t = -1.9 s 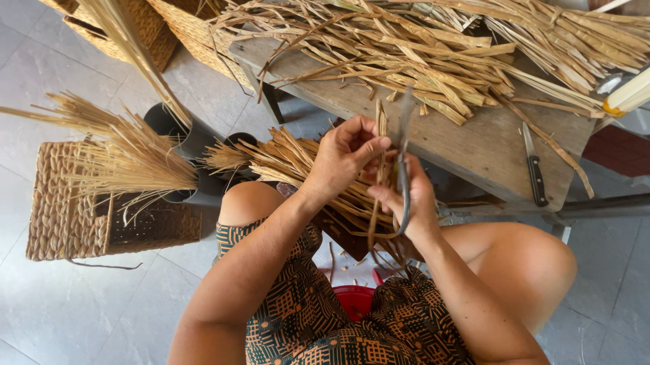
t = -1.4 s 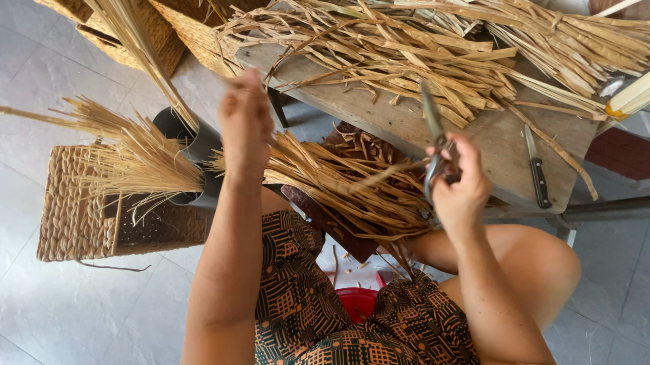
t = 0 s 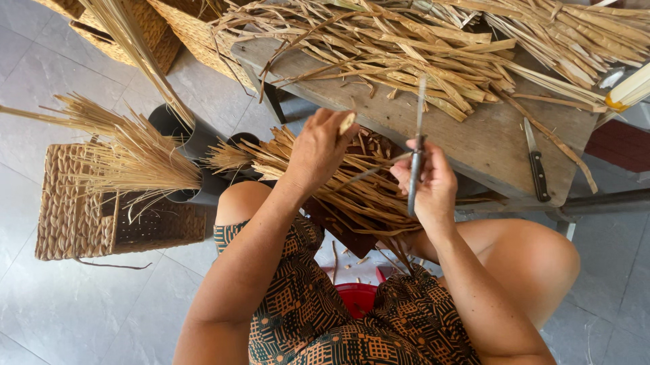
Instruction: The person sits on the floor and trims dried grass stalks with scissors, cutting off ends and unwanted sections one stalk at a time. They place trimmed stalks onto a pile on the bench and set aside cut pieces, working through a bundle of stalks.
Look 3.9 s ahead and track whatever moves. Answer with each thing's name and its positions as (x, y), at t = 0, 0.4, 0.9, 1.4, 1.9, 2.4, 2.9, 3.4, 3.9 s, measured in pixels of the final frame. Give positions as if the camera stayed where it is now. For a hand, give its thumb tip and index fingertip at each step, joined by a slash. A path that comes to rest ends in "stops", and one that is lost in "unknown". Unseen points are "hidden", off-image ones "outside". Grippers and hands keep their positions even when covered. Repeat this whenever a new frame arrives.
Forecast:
metal scissors: (417, 152) (465, 147) (576, 81) (364, 166) (399, 142) (370, 194) (415, 168) (399, 167) (408, 169)
dried grass stalk: (357, 177) (406, 168) (431, 74) hidden hidden hidden hidden hidden hidden
dried grass stalk: hidden hidden hidden (347, 75) (375, 132) (354, 138) (370, 143) (357, 148) (341, 177)
left hand: (358, 128)/(352, 117) (395, 179)/(395, 167) (295, 74)/(280, 45) (316, 82)/(315, 70) (350, 118)/(343, 137) (357, 97)/(369, 89) (378, 138)/(384, 141) (365, 107)/(382, 116) (276, 78)/(285, 84)
right hand: (394, 171)/(408, 146) (429, 159)/(450, 135) (564, 55)/(584, 50) (369, 176)/(369, 158) (393, 161)/(406, 140) (370, 208)/(377, 181) (401, 191)/(409, 162) (372, 199)/(384, 169) (402, 183)/(419, 164)

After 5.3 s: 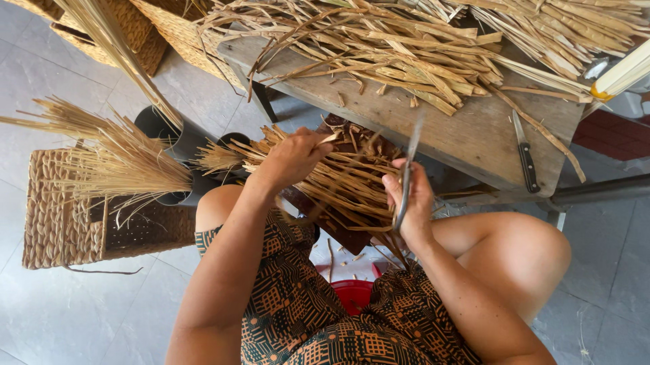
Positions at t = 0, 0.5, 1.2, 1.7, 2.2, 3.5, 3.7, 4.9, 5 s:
metal scissors: (408, 168) (454, 153) (580, 101) (453, 88) (363, 155) (405, 151) (406, 149) (400, 153) (400, 153)
dried grass stalk: (317, 203) (371, 170) (411, 83) hidden hidden hidden hidden hidden hidden
dried grass stalk: hidden hidden hidden (329, 73) (338, 71) (356, 173) (364, 180) (359, 193) (359, 193)
left hand: (332, 143)/(333, 135) (371, 174)/(366, 172) (280, 72)/(267, 57) (292, 75)/(272, 50) (301, 81)/(298, 69) (371, 121)/(368, 116) (386, 129)/(385, 123) (386, 132)/(378, 125) (386, 134)/(378, 125)
right hand: (385, 177)/(393, 165) (418, 167)/(437, 144) (524, 99)/(560, 84) (430, 107)/(441, 99) (368, 166)/(366, 145) (384, 178)/(408, 141) (387, 174)/(401, 143) (376, 180)/(404, 145) (375, 180)/(404, 145)

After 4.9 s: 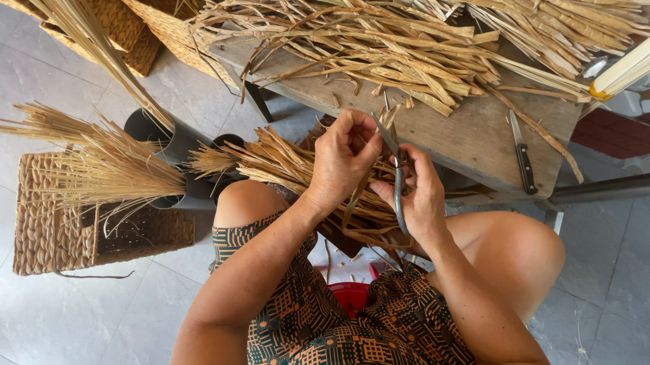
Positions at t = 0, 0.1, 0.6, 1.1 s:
dried grass stalk: (354, 198) (354, 198) (363, 199) (367, 204)
left hand: (381, 136)/(372, 129) (381, 138)/(373, 129) (385, 141)/(388, 133) (380, 141)/(376, 140)

